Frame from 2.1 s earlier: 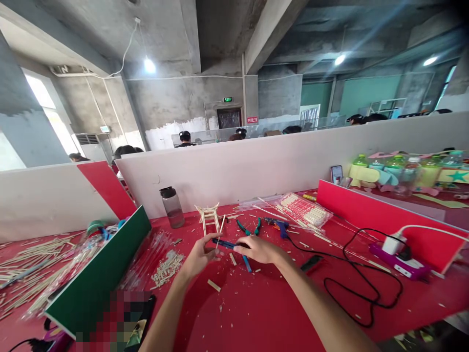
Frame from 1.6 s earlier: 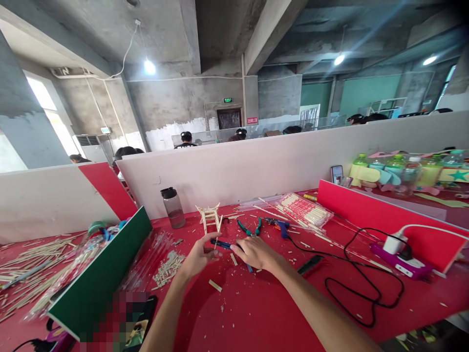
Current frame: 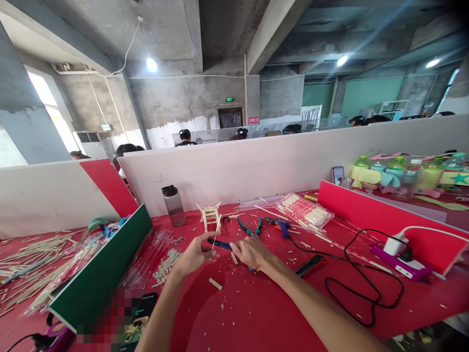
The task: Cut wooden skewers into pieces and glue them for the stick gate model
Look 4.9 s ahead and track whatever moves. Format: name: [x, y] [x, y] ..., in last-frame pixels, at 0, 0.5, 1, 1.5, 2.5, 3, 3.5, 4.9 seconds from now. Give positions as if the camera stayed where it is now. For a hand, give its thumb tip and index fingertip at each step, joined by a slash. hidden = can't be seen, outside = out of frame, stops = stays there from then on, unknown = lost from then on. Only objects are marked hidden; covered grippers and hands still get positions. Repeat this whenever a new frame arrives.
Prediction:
blue-handled cutters: [230, 247] [237, 246] [252, 228] [253, 237] stops
longer wooden skewer piece: [217, 232] [223, 245] [230, 258] stops
short wooden skewer piece: hidden [209, 248] [218, 259] [219, 255] [222, 246] hidden hidden hidden
left hand: [218, 253]/[221, 235] [214, 253]/[217, 238] [213, 269]/[221, 260] [223, 273]/[231, 269] [224, 250]/[222, 247] [203, 235]/[202, 235] [207, 237]/[208, 230] [208, 238]/[207, 224]
right hand: [231, 243]/[240, 255] [238, 245]/[251, 252] [250, 230]/[258, 225] [251, 238]/[254, 231] [225, 244]/[224, 247] [224, 240]/[222, 241] [209, 224]/[204, 222] [207, 228]/[203, 223]

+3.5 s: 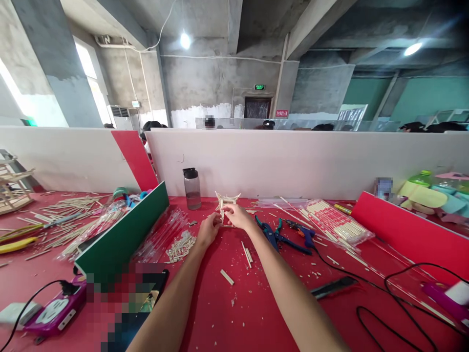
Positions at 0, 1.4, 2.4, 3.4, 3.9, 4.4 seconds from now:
wooden stick gate model: [228, 207] [228, 208] [228, 207] [230, 209] [232, 219] [232, 221]
left hand: [221, 225]/[224, 219] [222, 226]/[223, 212] [222, 226]/[224, 216] [228, 219]/[227, 219] [231, 219]/[229, 222] [225, 229]/[227, 225]
right hand: [226, 212]/[220, 210] [223, 216]/[219, 210] [222, 217]/[220, 211] [237, 213]/[235, 207] [244, 222]/[242, 216] [242, 232]/[240, 227]

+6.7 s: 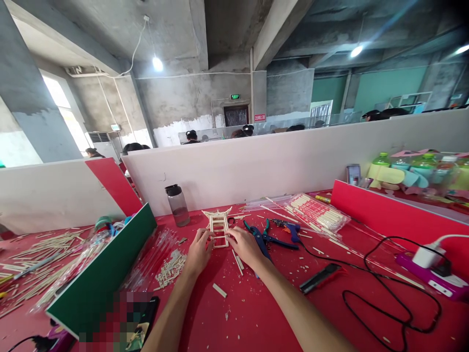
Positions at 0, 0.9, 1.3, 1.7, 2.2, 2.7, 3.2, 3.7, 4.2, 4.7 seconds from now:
longer wooden skewer piece: [237, 262] [237, 262] [237, 262] [233, 254] [229, 246] [234, 231] stops
left hand: [213, 239]/[215, 238] [217, 241]/[220, 242] [220, 240]/[223, 241] [216, 237]/[220, 235] [217, 231]/[216, 231] [230, 239]/[228, 236] [232, 245]/[232, 234] [229, 245]/[232, 237] [229, 245]/[233, 238] [230, 237]/[231, 238]
right hand: [228, 237]/[224, 235] [231, 249]/[235, 246] [234, 256]/[236, 254] [230, 256]/[230, 255] [222, 240]/[222, 244] [232, 228]/[231, 225] [231, 228]/[232, 226] stops

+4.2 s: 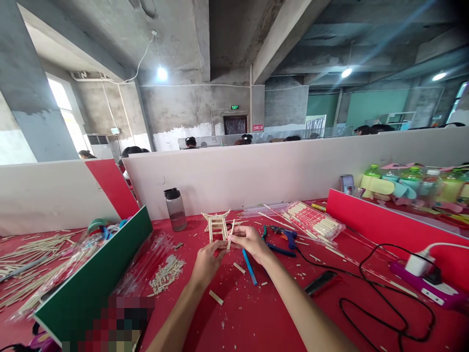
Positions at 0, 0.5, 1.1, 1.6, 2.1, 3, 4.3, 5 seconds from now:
left hand: [227, 249]/[231, 243] [228, 242]/[229, 243] [232, 245]/[230, 250] [233, 248]/[229, 254] [234, 250]/[229, 255] [233, 249]/[229, 252] stops
right hand: [228, 237]/[229, 235] [230, 235]/[231, 234] [228, 238]/[229, 236] [229, 237]/[229, 233] [227, 239]/[228, 236] [226, 241]/[226, 237] [223, 244]/[225, 240] [242, 254]/[246, 253]

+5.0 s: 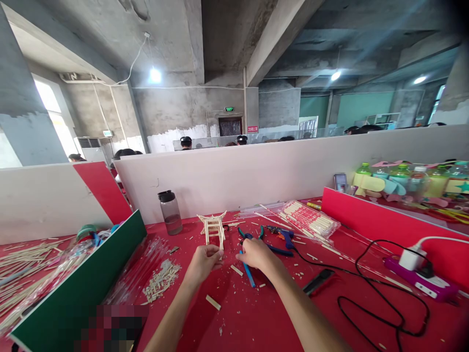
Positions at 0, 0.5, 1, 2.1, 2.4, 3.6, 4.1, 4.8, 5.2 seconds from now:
light blue marker pen: [248, 271] [238, 243] [236, 228] [237, 239] [237, 240] [237, 240] [238, 245] [236, 250] [237, 246]
translucent blue pen cap: hidden hidden hidden [238, 266] [238, 266] [238, 266] [238, 266] [229, 257] [224, 252]
right hand: [239, 256]/[243, 255] [237, 241]/[236, 244] [231, 228]/[232, 233] [224, 237]/[223, 240] [223, 238]/[223, 241] [223, 238]/[223, 241] [228, 246]/[228, 250] [233, 258]/[229, 254] [228, 253]/[228, 248]

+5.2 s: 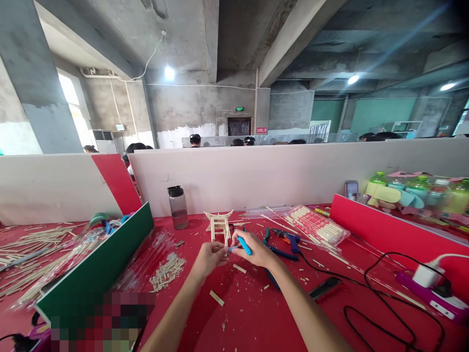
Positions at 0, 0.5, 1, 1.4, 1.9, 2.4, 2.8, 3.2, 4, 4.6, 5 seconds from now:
light blue marker pen: [244, 245] [246, 245] [252, 225] [247, 239] [241, 246] [245, 242] [244, 242] [247, 228] [241, 230] [248, 219] [245, 219]
right hand: [234, 251]/[234, 246] [232, 249]/[236, 245] [244, 224]/[238, 231] [232, 245]/[231, 238] [232, 249]/[227, 244] [232, 245]/[234, 240] [231, 244]/[232, 239] [237, 229]/[236, 235] [232, 234]/[233, 239] [241, 225]/[238, 225] [244, 221]/[242, 227]

